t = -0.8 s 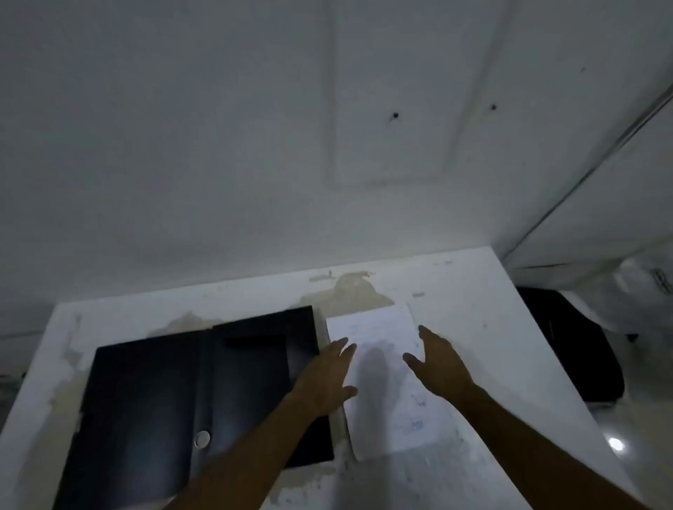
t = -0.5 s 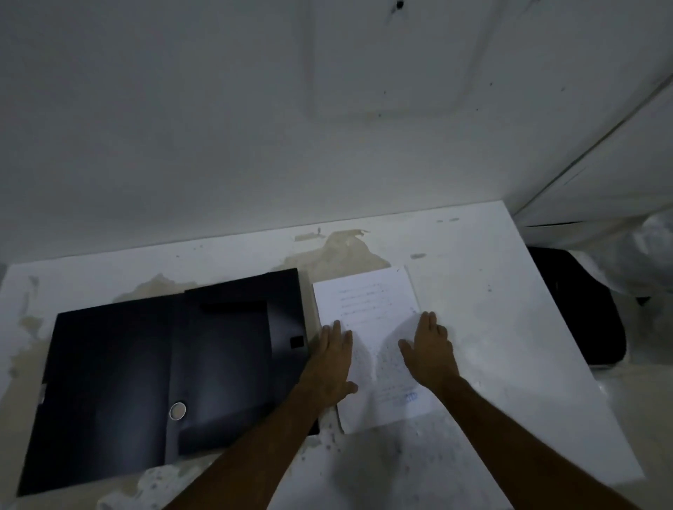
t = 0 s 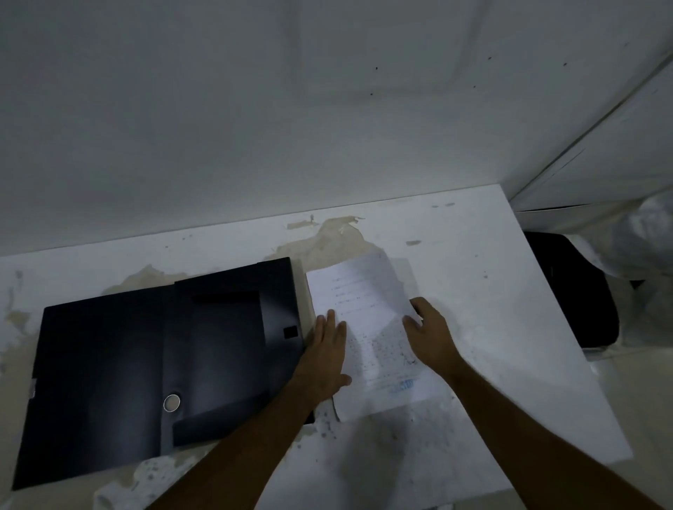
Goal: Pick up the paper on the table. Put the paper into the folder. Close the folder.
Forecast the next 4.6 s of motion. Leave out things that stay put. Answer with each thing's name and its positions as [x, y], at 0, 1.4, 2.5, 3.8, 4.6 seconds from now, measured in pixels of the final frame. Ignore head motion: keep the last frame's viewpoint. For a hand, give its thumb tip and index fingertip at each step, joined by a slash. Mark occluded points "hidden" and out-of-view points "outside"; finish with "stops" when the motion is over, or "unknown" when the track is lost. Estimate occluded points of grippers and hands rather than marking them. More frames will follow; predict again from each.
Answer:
white handwritten paper: [370, 334] [90, 382] [236, 348] [231, 346] hidden
black folder: [170, 366] [170, 366] [170, 366] [160, 364] [233, 350]
left hand: [352, 376]/[339, 319] [42, 389]/[56, 371] [214, 353]/[219, 343] [35, 392]/[20, 401] [295, 357]/[275, 339]
right hand: [405, 316]/[401, 309] [272, 347]/[301, 319] [280, 345]/[302, 320] [282, 347]/[304, 320] [305, 353]/[297, 328]

